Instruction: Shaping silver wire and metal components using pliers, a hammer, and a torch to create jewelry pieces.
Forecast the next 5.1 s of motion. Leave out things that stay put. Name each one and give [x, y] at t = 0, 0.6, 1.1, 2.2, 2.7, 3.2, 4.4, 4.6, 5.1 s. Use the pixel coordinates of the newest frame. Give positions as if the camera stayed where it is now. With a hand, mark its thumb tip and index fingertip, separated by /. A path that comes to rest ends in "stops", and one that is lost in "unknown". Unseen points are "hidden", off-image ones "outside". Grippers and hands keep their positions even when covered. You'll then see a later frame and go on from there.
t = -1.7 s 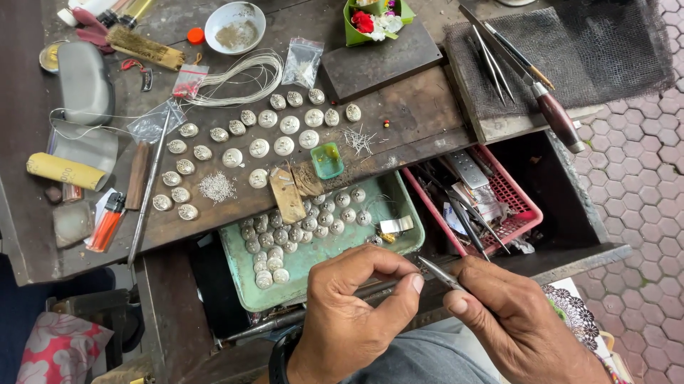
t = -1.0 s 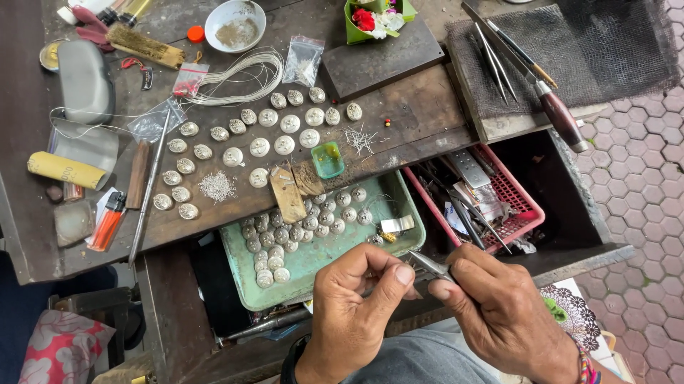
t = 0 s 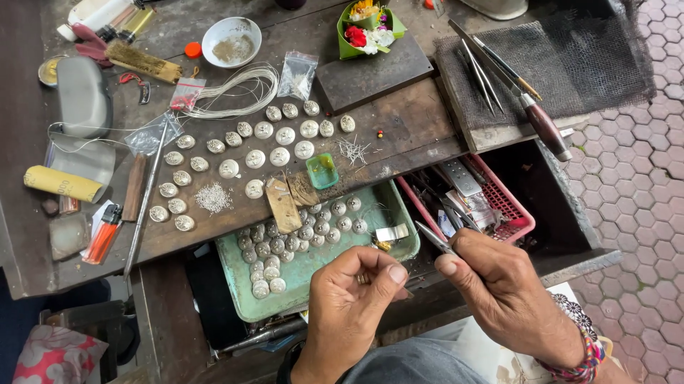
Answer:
steel cutting pliers: [440, 243] [438, 163] [412, 125] [428, 136] hidden hidden hidden hidden hidden
short piece of silver wire: [401, 263] [359, 286] [310, 322] [329, 312] hidden hidden outside outside outside
ball-peen hammer with wooden handle: hidden hidden outside outside outside outside outside outside [170, 383]
left hand: [400, 270]/[400, 275] [355, 297]/[362, 302] [306, 339]/[312, 343] [333, 324]/[330, 321] [305, 343]/[305, 344] outside outside outside outside
right hand: [445, 259]/[484, 285] [436, 180]/[454, 184] [409, 147]/[425, 146] [516, 229]/[519, 227] unknown

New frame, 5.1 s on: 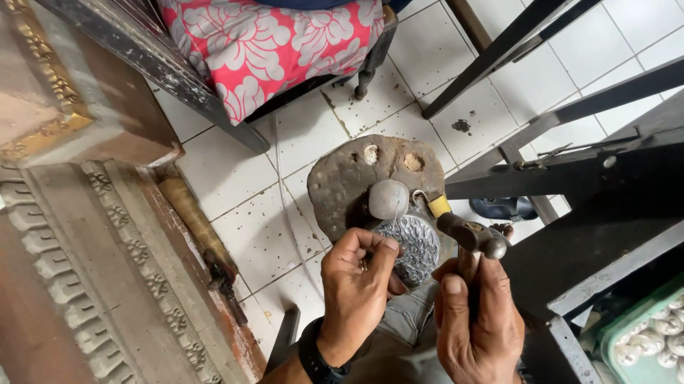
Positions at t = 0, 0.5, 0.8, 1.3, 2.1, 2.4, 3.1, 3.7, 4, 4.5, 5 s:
short piece of silver wire: [394, 221] [391, 220] [392, 220] [392, 214] [392, 217] [395, 212] [395, 211] [396, 214] [395, 215] [394, 215] [398, 205]
ball-peen hammer with wooden handle: [468, 256] [444, 229] [422, 226] [458, 248] [428, 226] [434, 224] [430, 234] [417, 220] [417, 220] [412, 223] [434, 247]
left hand: [392, 245]/[390, 258] [389, 240]/[386, 256] [389, 237]/[384, 254] [388, 235]/[382, 256] [390, 233]/[387, 251] [391, 232]/[388, 249] [391, 230]/[390, 248] [394, 227]/[391, 246] [393, 228]/[389, 246] [392, 226]/[389, 244] [395, 224]/[392, 236]
right hand: [451, 287]/[481, 258] [438, 256]/[456, 225] [419, 261]/[428, 223] [438, 260]/[447, 242] [430, 256]/[442, 226] [430, 253]/[445, 222] [435, 258]/[435, 247] [427, 261]/[426, 229] [423, 258]/[428, 221] [429, 262]/[429, 241] [448, 256]/[441, 244]

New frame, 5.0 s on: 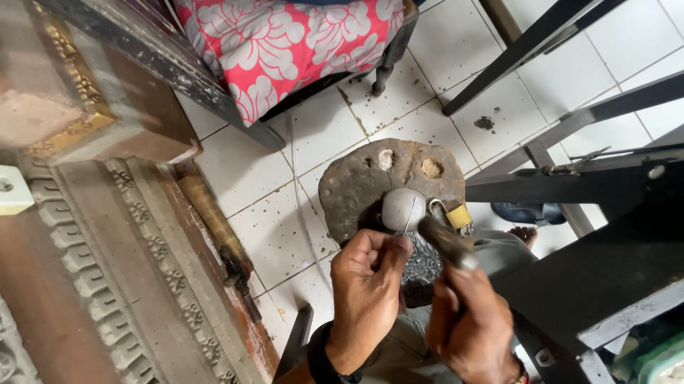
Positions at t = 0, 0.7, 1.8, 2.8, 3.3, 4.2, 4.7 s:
ball-peen hammer with wooden handle: [449, 256] [446, 240] [445, 239] [430, 214] [427, 218] [444, 233] [433, 233]
left hand: [405, 238]/[402, 249] [402, 236]/[400, 249] [403, 237]/[395, 257] [402, 246]/[396, 262] [402, 241]/[396, 260] [403, 237]/[397, 256] [406, 233]/[397, 253]
right hand: [463, 273]/[456, 259] [448, 274]/[447, 263] [440, 273]/[442, 241] [437, 262]/[446, 226] [435, 266]/[443, 229] [442, 273]/[451, 238] [437, 277]/[439, 245]

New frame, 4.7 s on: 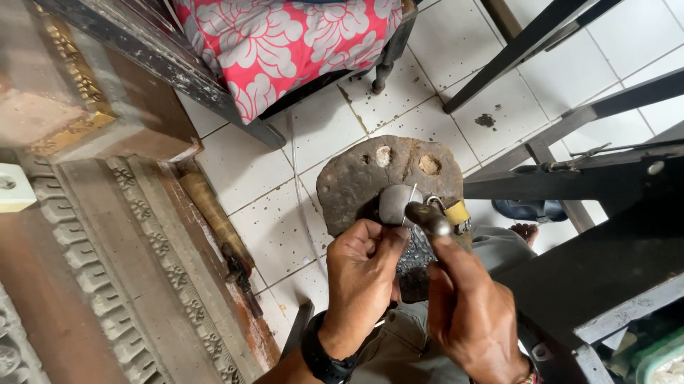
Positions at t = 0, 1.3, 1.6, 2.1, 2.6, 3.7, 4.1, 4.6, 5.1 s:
short piece of silver wire: [408, 205] [407, 205] [405, 207] [408, 205] [409, 203] [401, 217] [401, 231] [432, 337] [475, 363]
ball-peen hammer with wooden handle: [432, 230] [447, 265] [434, 260] [446, 261] [442, 237] [439, 229] [443, 232] [558, 295] [537, 333]
left hand: [405, 231]/[396, 250] [404, 232]/[399, 247] [403, 235]/[398, 248] [405, 233]/[399, 250] [402, 236]/[398, 252] [396, 245]/[393, 256] [398, 251]/[395, 263] [388, 359]/[380, 376] [463, 352]/[447, 364]
right hand: [436, 275]/[438, 243] [437, 285]/[443, 257] [440, 283]/[441, 259] [440, 283]/[440, 255] [441, 279]/[447, 251] [437, 267]/[448, 232] [440, 265]/[455, 228] [475, 324]/[518, 323] [468, 358]/[504, 363]

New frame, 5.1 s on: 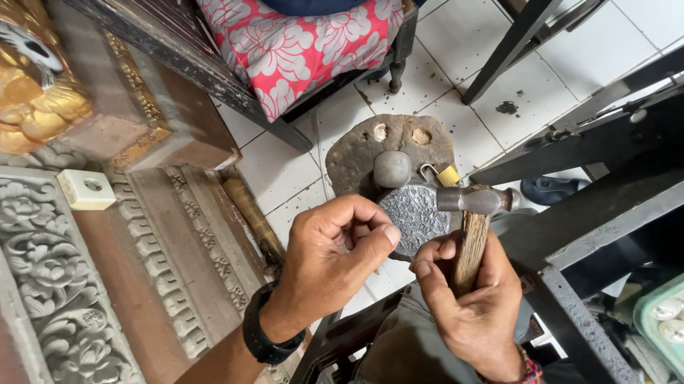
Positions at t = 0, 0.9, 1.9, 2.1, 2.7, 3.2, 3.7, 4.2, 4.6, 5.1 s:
short piece of silver wire: [404, 239] [384, 182] [384, 180] [385, 175] [386, 177] stops
ball-peen hammer with wooden handle: [472, 235] [449, 202] [417, 192] [447, 206] [439, 200] [425, 185] [411, 180] [425, 195] [412, 183] [406, 184]
left hand: [394, 230]/[385, 243] [384, 198]/[384, 206] stops
right hand: [421, 260]/[447, 260] [440, 222]/[445, 204] [432, 226]/[429, 211] [440, 221]/[447, 214] [430, 221]/[449, 191] [424, 219]/[432, 187] [416, 221]/[421, 183] [424, 227]/[436, 190] [421, 221]/[429, 185] [412, 225]/[418, 186]

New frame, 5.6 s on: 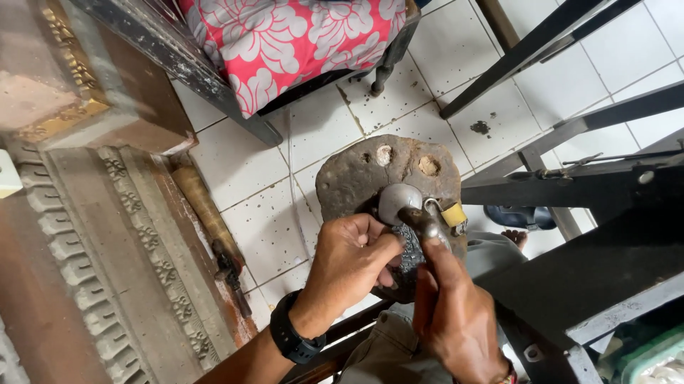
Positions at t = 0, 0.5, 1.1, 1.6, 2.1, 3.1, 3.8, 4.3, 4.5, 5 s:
short piece of silver wire: [402, 226] [405, 217] [405, 221] [405, 220] [408, 221] [428, 249] [424, 236] [444, 244] [445, 242] [417, 249]
ball-peen hammer with wooden handle: [424, 231] [455, 252] [443, 237] [445, 232] [451, 227] [452, 217] [449, 224] stops
left hand: [403, 237]/[394, 254] [400, 239]/[395, 253] [399, 241]/[395, 257] [400, 243]/[394, 256] [404, 244]/[398, 258] [427, 275]/[421, 282] [425, 265]/[426, 267] [445, 276]/[438, 276] [447, 276]/[436, 271] [444, 275]/[439, 280]
right hand: [430, 282]/[440, 239] [441, 281]/[468, 248] [435, 273]/[454, 237] [434, 273]/[451, 232] [441, 267]/[465, 227] [452, 239]/[454, 203] [442, 254]/[445, 212] [442, 254]/[444, 217] [442, 254]/[444, 217] [439, 269]/[449, 223]

